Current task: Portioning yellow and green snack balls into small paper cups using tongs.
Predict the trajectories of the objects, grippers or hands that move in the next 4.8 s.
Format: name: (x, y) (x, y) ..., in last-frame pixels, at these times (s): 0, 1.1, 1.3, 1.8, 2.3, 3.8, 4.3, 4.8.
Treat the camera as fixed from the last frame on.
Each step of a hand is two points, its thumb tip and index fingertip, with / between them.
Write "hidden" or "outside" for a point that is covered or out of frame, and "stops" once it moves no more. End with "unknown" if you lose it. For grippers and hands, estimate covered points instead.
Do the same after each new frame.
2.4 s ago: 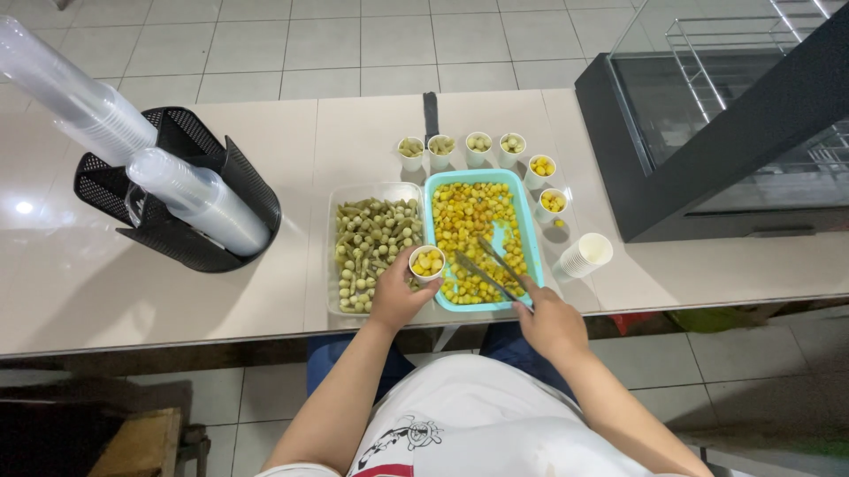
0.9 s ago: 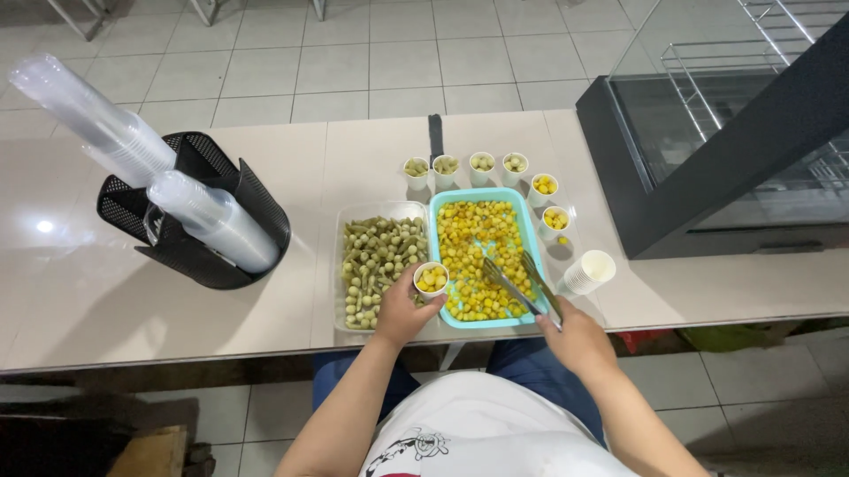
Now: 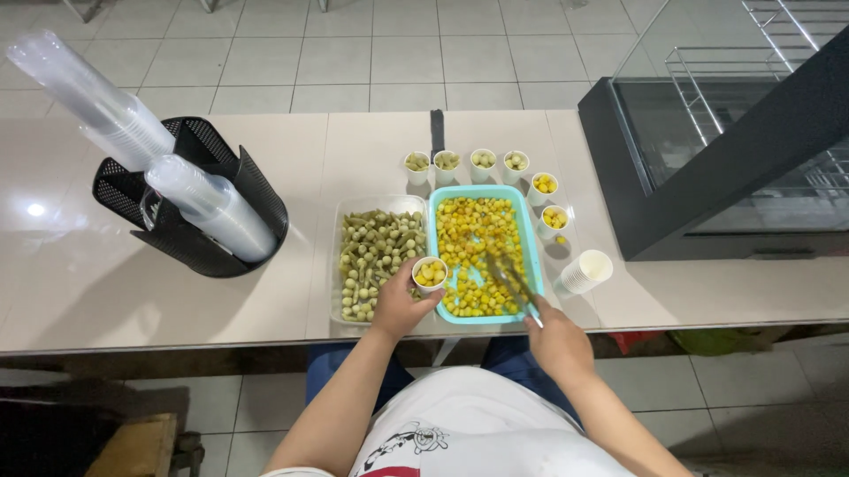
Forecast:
metal tongs: (515, 284) (501, 285) (510, 265) (495, 270) (512, 269) (500, 279) (478, 294) (483, 290)
right hand: (528, 319)/(538, 294) (520, 314)/(529, 293) (525, 297)/(537, 273) (511, 301)/(518, 280) (529, 302)/(533, 279) (530, 319)/(532, 292) (509, 329)/(508, 299) (515, 329)/(513, 297)

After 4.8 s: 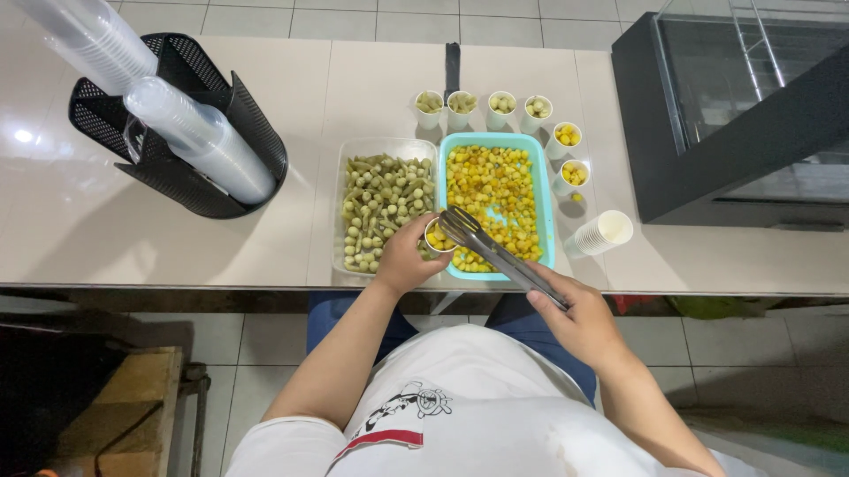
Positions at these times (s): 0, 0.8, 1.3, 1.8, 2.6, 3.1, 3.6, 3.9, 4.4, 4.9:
metal tongs: (499, 254) (509, 246) (504, 254) (502, 250) (502, 242) (525, 239) (515, 246) (514, 246) (515, 247) (512, 237)
right hand: (530, 296)/(530, 263) (540, 292)/(542, 259) (537, 295)/(537, 264) (531, 289)/(530, 256) (533, 289)/(537, 252) (539, 277)/(557, 250) (514, 288)/(542, 251) (512, 289)/(550, 249) (516, 290)/(550, 251) (518, 293)/(554, 251)

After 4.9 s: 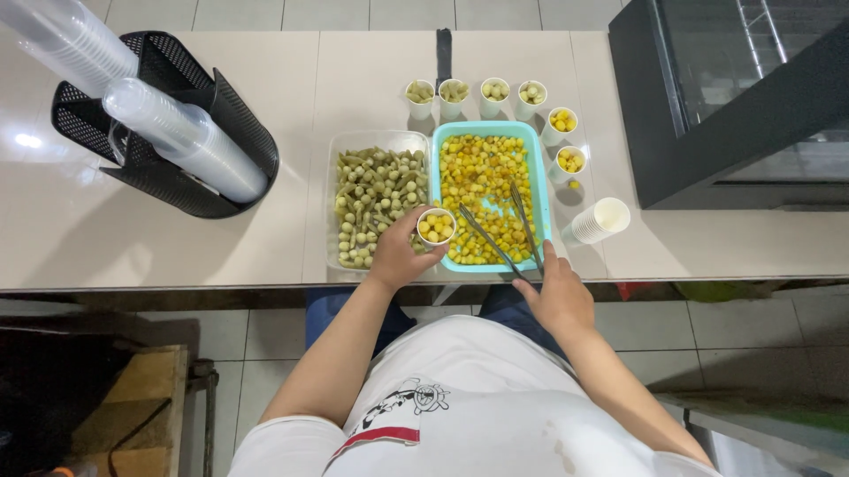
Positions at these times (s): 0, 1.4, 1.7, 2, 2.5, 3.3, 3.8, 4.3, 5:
paper cup of yellow balls: (436, 228) (494, 269) (504, 272) (522, 272) (587, 277) (648, 286) (650, 282) (617, 252) (574, 207)
stack of white paper cups: (600, 220) (600, 220) (600, 220) (600, 220) (600, 220) (607, 226) (598, 224) (563, 257) (564, 277)
left hand: (446, 247)/(434, 210) (497, 293)/(494, 245) (501, 296)/(499, 247) (512, 296)/(511, 248) (568, 299)/(576, 254) (602, 255)/(601, 232) (599, 248)/(591, 215) (566, 281)/(570, 235) (557, 300)/(576, 256)
right hand: (516, 285)/(552, 241) (477, 295)/(499, 235) (486, 294)/(503, 244) (503, 293)/(522, 245) (564, 294)/(595, 252) (620, 295)/(657, 261) (623, 290)/(659, 259) (592, 259)/(626, 234) (554, 213)/(582, 191)

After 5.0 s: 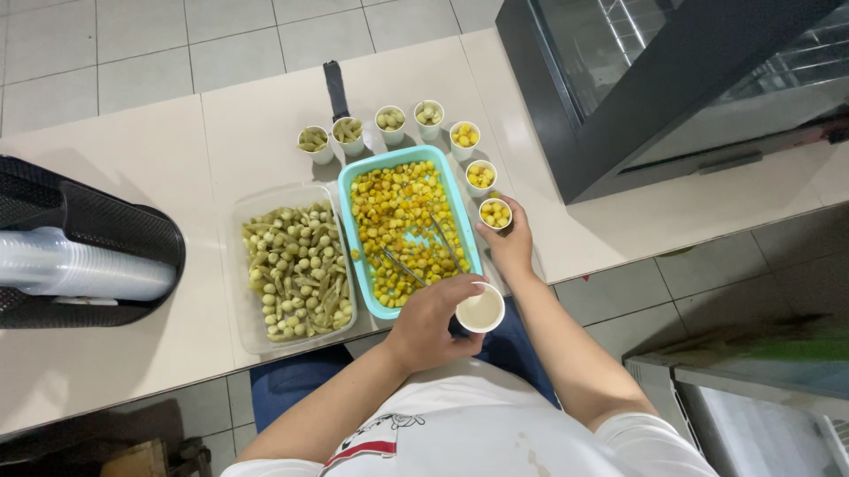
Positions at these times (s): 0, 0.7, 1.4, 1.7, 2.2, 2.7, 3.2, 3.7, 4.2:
right hand: (477, 225)/(499, 197) (474, 227)/(499, 196) (474, 228)/(497, 198) (482, 231)/(498, 198) (480, 229)/(499, 201) (477, 229)/(490, 200) (476, 226)/(488, 198) (478, 229)/(492, 202) (493, 239)/(514, 216)

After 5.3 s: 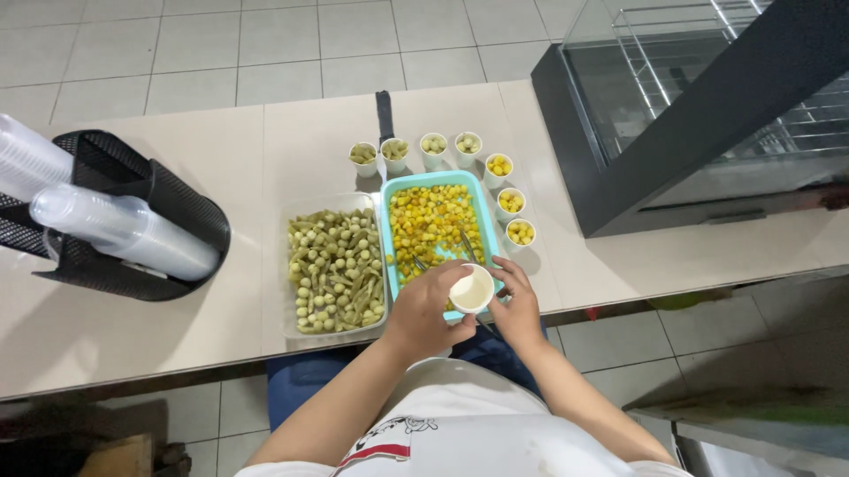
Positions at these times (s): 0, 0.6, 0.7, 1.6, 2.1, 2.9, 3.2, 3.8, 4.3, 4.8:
stack of white paper cups: (470, 290) (474, 281) (479, 282) (469, 280) (475, 286) (474, 302) (481, 306) (554, 271) (550, 268) (546, 268)
empty white paper cup: hidden hidden hidden hidden (469, 271) (456, 267) (459, 270) (480, 281) (487, 282) (492, 286)
left hand: (472, 313)/(468, 270) (474, 312)/(461, 266) (472, 305)/(469, 277) (469, 302)/(454, 250) (449, 287)/(451, 279) (439, 277)/(437, 266) (457, 283)/(456, 245) (494, 305)/(471, 263) (501, 307)/(492, 263) (503, 311)/(496, 268)
right hand: (486, 292)/(485, 269) (463, 316)/(474, 264) (466, 313)/(480, 264) (460, 317)/(475, 264) (473, 318)/(483, 252) (468, 333)/(484, 267) (471, 331)/(490, 273) (525, 288)/(566, 256) (524, 281)/(562, 254) (522, 281)/(556, 253)

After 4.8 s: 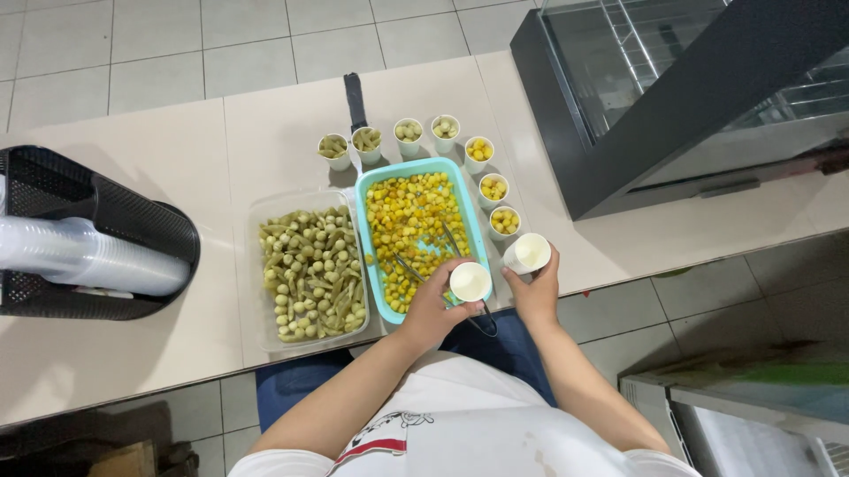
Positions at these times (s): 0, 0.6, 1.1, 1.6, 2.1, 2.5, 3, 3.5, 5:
metal tongs: (443, 265) (443, 265) (443, 265) (439, 280) (425, 269) (388, 286) (412, 273) (407, 278) (429, 265)
empty white paper cup: (470, 282) (471, 286) (442, 288) (370, 288) (361, 286) (366, 292) (366, 292) (366, 295) (350, 289)
left hand: (483, 308)/(473, 264) (484, 311)/(476, 267) (456, 314)/(443, 267) (389, 304)/(367, 270) (380, 305)/(361, 271) (385, 313)/(368, 276) (383, 313)/(369, 277) (381, 317)/(369, 279) (372, 304)/(346, 271)
right hand: (503, 270)/(537, 240) (506, 270)/(553, 241) (495, 299)/(508, 281) (461, 312)/(481, 266) (457, 294)/(463, 269) (424, 306)/(426, 285) (444, 295)/(447, 275) (441, 298)/(442, 277) (457, 288)/(467, 257)

